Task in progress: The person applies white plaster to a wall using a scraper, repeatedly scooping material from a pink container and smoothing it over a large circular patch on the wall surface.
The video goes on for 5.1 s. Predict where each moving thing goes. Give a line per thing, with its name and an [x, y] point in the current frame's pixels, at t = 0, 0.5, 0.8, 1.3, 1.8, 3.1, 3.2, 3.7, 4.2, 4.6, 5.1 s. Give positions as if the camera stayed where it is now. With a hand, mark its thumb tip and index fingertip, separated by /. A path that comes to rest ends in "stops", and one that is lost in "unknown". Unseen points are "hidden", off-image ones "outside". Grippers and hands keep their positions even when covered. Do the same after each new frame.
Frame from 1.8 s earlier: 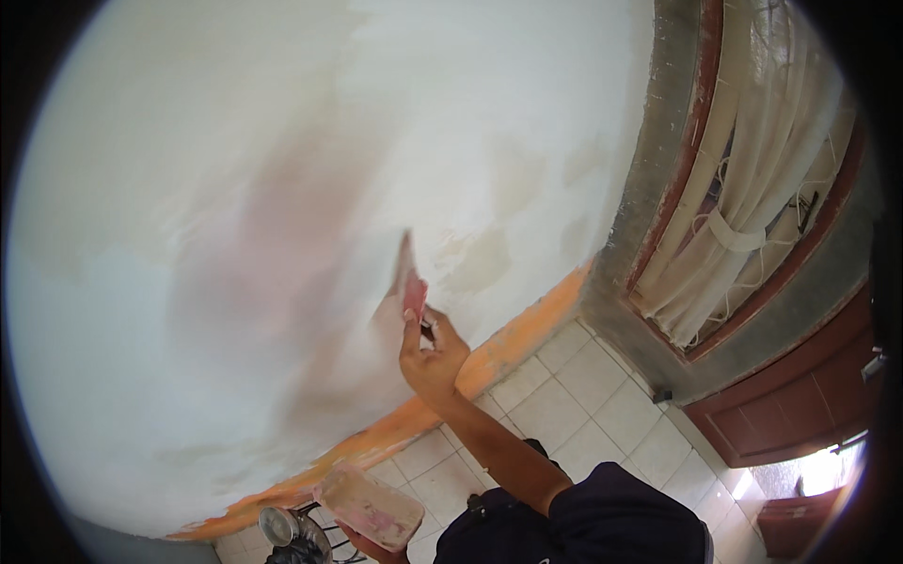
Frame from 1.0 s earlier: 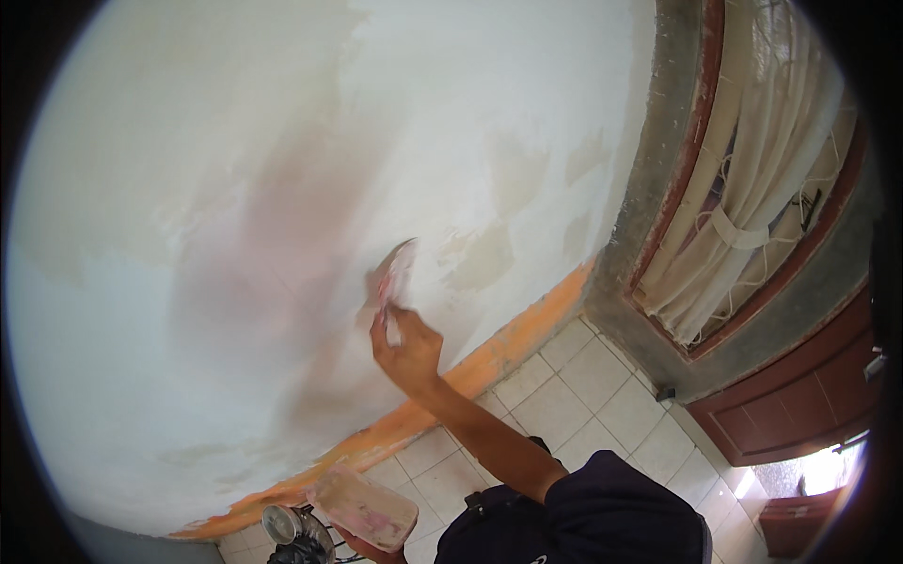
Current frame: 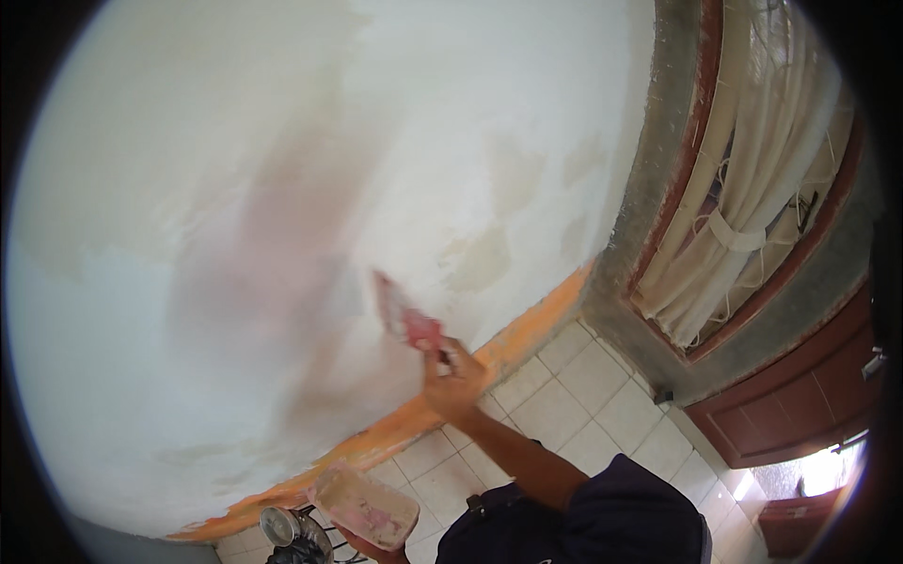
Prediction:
red plastic scraper: [404, 316] [534, 277] [530, 246] [567, 263] [548, 220] [382, 309] [387, 325] [514, 306] [453, 308] [423, 358] [458, 398]
pink plaster container: [365, 508] [368, 511] [370, 513] [378, 512] [380, 515] [371, 516] [371, 514] [372, 510] [367, 527] [364, 516] [423, 453]
right hand: [424, 341]/[429, 335] [537, 287]/[537, 292] [534, 241]/[529, 253] [574, 270]/[575, 271] [554, 218]/[553, 227] [402, 336]/[408, 330] [405, 351]/[411, 348] [515, 318]/[516, 325] [436, 324]/[441, 323] [440, 375]/[445, 369] [476, 369]/[470, 371]

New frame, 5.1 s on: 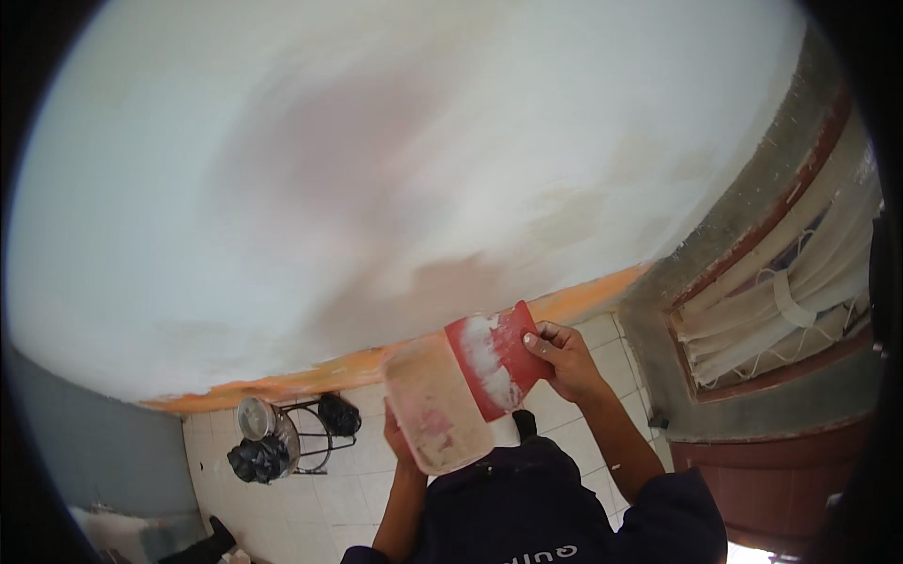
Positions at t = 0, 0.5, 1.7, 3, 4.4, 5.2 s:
red plastic scraper: [498, 360] [489, 373] [527, 349] [527, 420] [601, 371] [623, 307]
pink plaster container: [436, 403] [451, 405] [453, 418] [469, 408] [477, 404] [480, 402]
left hand: [383, 403]/[413, 377] [400, 390]/[433, 364] [401, 396]/[434, 377] [426, 384]/[459, 377] [416, 417]/[475, 376] [445, 415]/[467, 388]
right hand: [527, 336]/[519, 336] [506, 348]/[503, 343] [536, 320]/[538, 312] [515, 399]/[515, 393] [626, 352]/[604, 341] [637, 323]/[633, 309]

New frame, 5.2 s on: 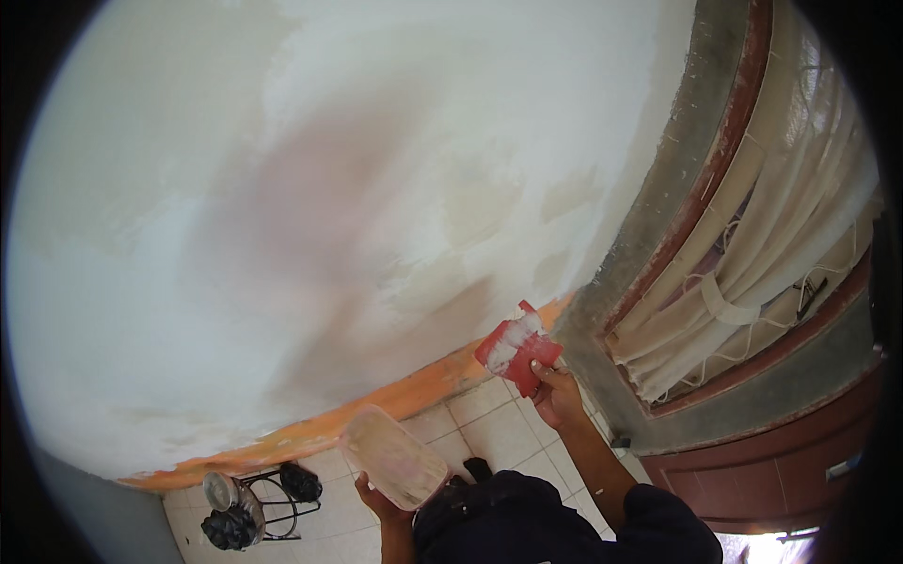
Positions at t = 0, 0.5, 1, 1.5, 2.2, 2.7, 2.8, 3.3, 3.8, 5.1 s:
red plastic scraper: [518, 350] [513, 331] [491, 278] [495, 260] [481, 146] [516, 286] [507, 267] [426, 207] [524, 235] [469, 218]
pink plaster container: [394, 457] [382, 472] [374, 473] [381, 474] [374, 467] [384, 470] [383, 471] [373, 472] [375, 472] [366, 476]
left hand: [359, 472]/[381, 445] [348, 487]/[367, 459] [344, 492]/[355, 459] [351, 494]/[361, 461] [345, 489]/[353, 455] [354, 485]/[368, 456] [353, 487]/[367, 457] [342, 490]/[352, 458] [345, 491]/[356, 459] [336, 492]/[348, 458]
right hand: [535, 364]/[531, 349] [522, 344]/[522, 334] [495, 289]/[491, 284] [498, 262]/[493, 261] [501, 155]/[499, 151] [530, 290]/[525, 284] [512, 268]/[506, 266] [413, 229]/[410, 250] [523, 257]/[529, 246] [450, 249]/[458, 236]

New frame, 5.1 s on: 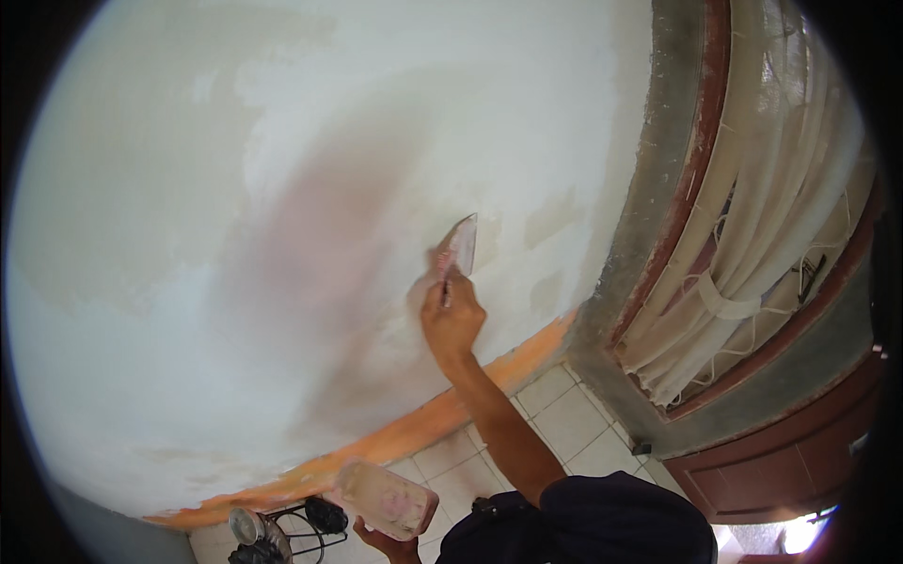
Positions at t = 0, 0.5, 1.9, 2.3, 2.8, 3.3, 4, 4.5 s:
red plastic scraper: [460, 251] [515, 278] [465, 207] [376, 288] [427, 217] [547, 260] [385, 307] [519, 274]
pink plaster container: [385, 501] [379, 497] [380, 475] [369, 473] [371, 473] [372, 482] stops
left hand: [357, 516]/[367, 485] [352, 513]/[362, 482] [350, 492]/[366, 462] [337, 492]/[349, 467] [343, 494]/[353, 469] [347, 500]/[356, 476] stops
right hand: [445, 282]/[452, 269] [524, 297]/[526, 288] [460, 249]/[467, 233] [406, 322]/[399, 304] [437, 261]/[436, 241] [547, 277]/[546, 276] [379, 304]/[383, 297] [522, 281]/[522, 284]

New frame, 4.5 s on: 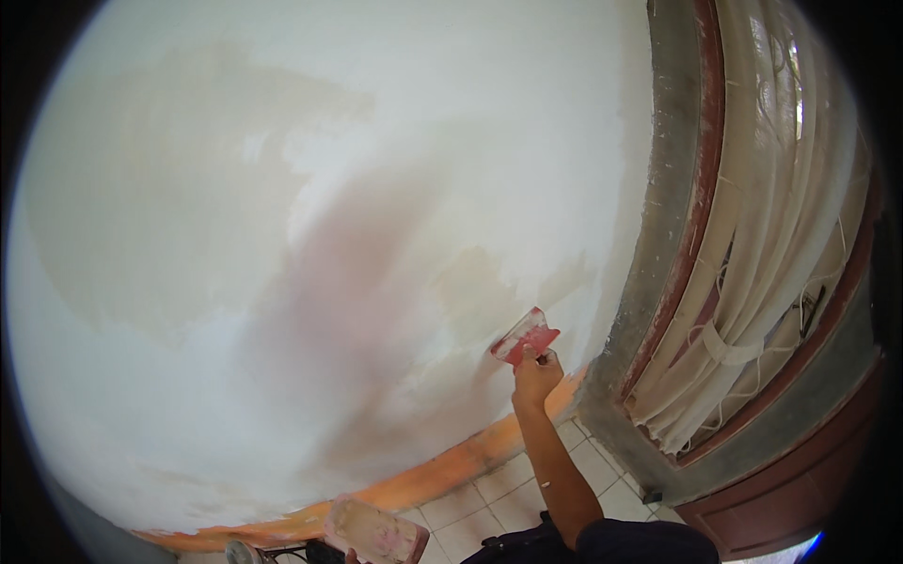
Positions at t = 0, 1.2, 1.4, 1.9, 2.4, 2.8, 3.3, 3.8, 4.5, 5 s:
red plastic scraper: [523, 338] [494, 267] [414, 311] [531, 258] [471, 353] [489, 325] [474, 330] [437, 298] [527, 337] [468, 326]
pink plaster container: [375, 533] [385, 535] [379, 537] [377, 539] [380, 538] [376, 541] [373, 546] [363, 548] [377, 542] [376, 538]
left hand: [347, 551]/[359, 527] [359, 562]/[368, 537] [355, 560]/[362, 536] [355, 563]/[362, 540] [354, 557]/[361, 531] outside/[359, 541] outside/[362, 536] outside/[345, 542] [353, 563]/[359, 539] [350, 562]/[360, 530]
right hand: [526, 346]/[527, 348] [497, 303]/[502, 293] [401, 352]/[403, 337] [524, 291]/[528, 281] [477, 375]/[481, 370] [482, 329]/[480, 333] [476, 356]/[479, 355] [416, 315]/[424, 316] [531, 348]/[527, 349] [462, 337]/[460, 336]

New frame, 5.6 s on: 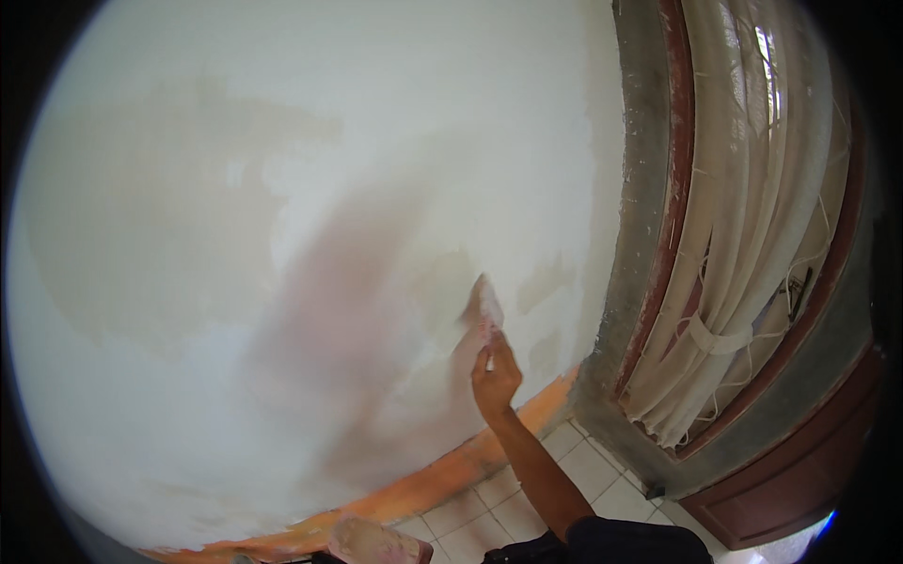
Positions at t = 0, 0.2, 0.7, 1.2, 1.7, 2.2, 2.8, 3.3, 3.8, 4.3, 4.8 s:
red plastic scraper: [485, 309] [435, 331] [513, 319] [375, 396] [498, 245] [514, 311] [365, 333] [479, 243] [487, 282] [395, 379] [409, 371]
pink plaster container: [380, 543] [371, 546] [368, 551] [364, 546] [367, 549] [373, 544] [368, 549] [365, 550] [361, 553] [357, 554] [367, 543]
left hand: outside/[364, 545] outside/[355, 547] outside/[350, 549] outside/[343, 545] outside/[350, 553] outside/[358, 539] outside/[350, 554] outside/[346, 554] outside/[339, 560] outside/[340, 545] outside/[349, 540]
right hand: [485, 345]/[492, 334] [421, 364]/[427, 352] [507, 350]/[510, 340] [393, 427]/[390, 416] [510, 272]/[513, 260] [533, 338]/[533, 323] [365, 376]/[363, 368] [488, 281]/[490, 269] [483, 322]/[488, 311] [418, 408]/[416, 398] [432, 395]/[432, 386]

